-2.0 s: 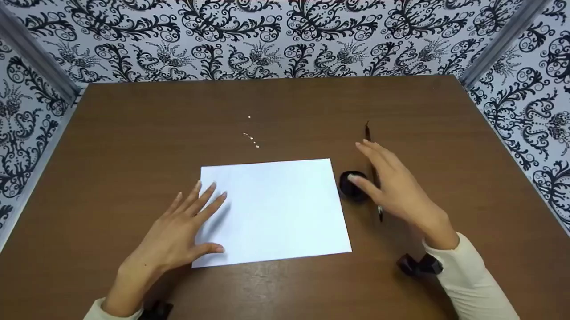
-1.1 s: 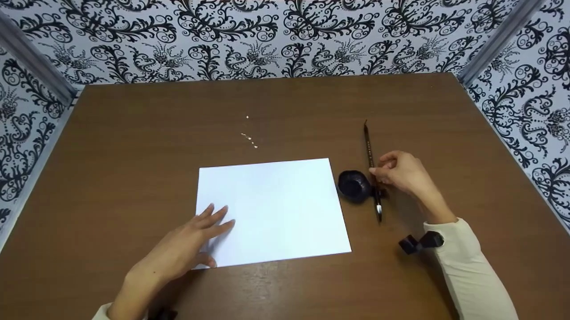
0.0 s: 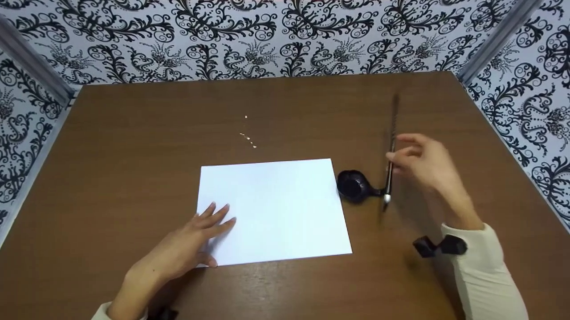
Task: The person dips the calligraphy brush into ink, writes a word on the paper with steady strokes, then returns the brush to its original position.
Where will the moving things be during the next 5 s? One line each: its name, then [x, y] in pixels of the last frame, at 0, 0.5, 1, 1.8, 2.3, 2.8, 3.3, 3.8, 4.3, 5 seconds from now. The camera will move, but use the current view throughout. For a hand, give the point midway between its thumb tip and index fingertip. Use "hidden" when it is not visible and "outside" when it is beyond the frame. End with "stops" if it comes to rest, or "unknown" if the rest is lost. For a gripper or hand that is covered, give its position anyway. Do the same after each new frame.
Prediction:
dark calligraphy brush: [391, 155] [400, 126] [378, 133] [356, 112] [284, 118] [254, 123] [248, 127] [243, 132] [240, 133] [230, 141]
right hand: [394, 149] [388, 146] [369, 152] [339, 133] [273, 136] [246, 138] [239, 142] [237, 146] [235, 148] [229, 156]

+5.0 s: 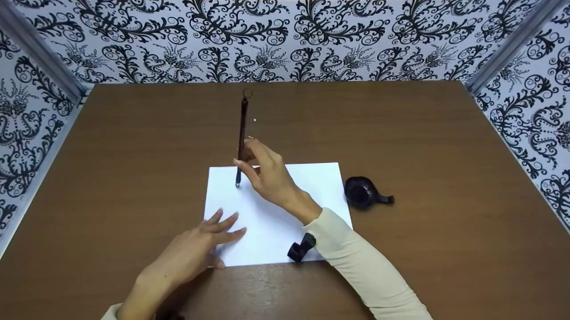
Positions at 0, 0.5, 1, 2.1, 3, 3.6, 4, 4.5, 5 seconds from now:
dark calligraphy brush: [241, 143] [237, 148] [247, 137] [249, 139] [246, 140] [248, 138] [253, 135] [257, 132] [259, 130]
right hand: [238, 158] [234, 163] [241, 153] [245, 154] [244, 156] [247, 155] [250, 152] [253, 148] [255, 145]

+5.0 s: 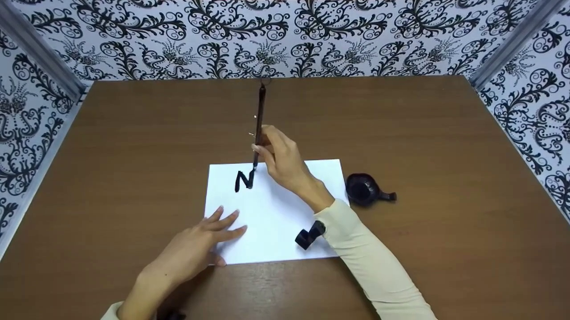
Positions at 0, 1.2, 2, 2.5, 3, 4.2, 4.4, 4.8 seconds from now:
dark calligraphy brush: [259, 127] [278, 125] [278, 129] stops
right hand: [256, 142] [272, 141] [271, 142] [270, 144] [269, 143] [270, 148] stops

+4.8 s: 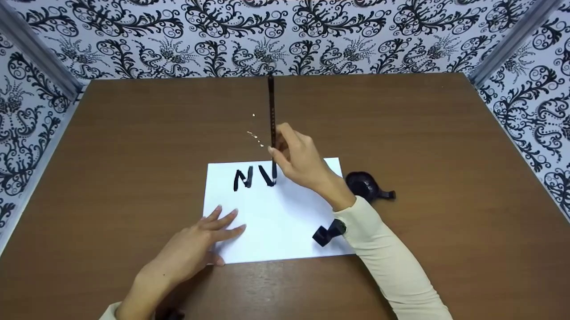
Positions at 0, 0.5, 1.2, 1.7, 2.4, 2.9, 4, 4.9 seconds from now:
dark calligraphy brush: [273, 129] [281, 123] [291, 117] [315, 104] [312, 119] [308, 122] [298, 127] [321, 112]
right hand: [272, 146] [278, 139] [287, 132] [305, 123] [303, 136] [300, 138] [295, 146] [312, 131]

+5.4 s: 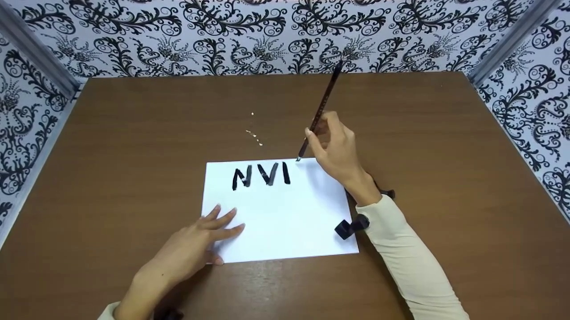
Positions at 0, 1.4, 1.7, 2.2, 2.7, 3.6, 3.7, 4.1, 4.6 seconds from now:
dark calligraphy brush: [320, 112] [307, 121] [306, 121] [302, 125] [303, 126] [310, 117] stops
right hand: [312, 129] [302, 137] [302, 140] [300, 143] [303, 142] [304, 133] stops

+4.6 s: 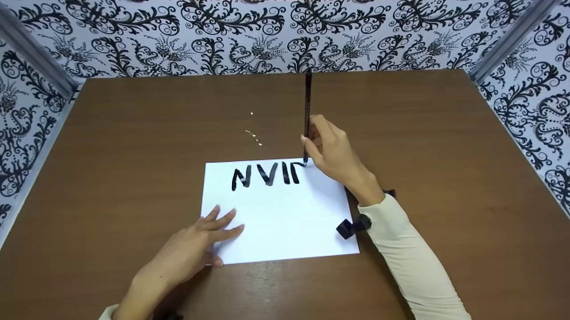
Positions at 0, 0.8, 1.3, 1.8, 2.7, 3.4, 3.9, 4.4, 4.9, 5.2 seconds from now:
dark calligraphy brush: [307, 118] [300, 124] [294, 129] [287, 134] [335, 115] [334, 120] [330, 122] [327, 124] [323, 126] [321, 128]
right hand: [305, 135] [301, 141] [295, 146] [289, 150] [327, 133] [326, 136] [322, 139] [322, 142] [320, 145] [318, 148]

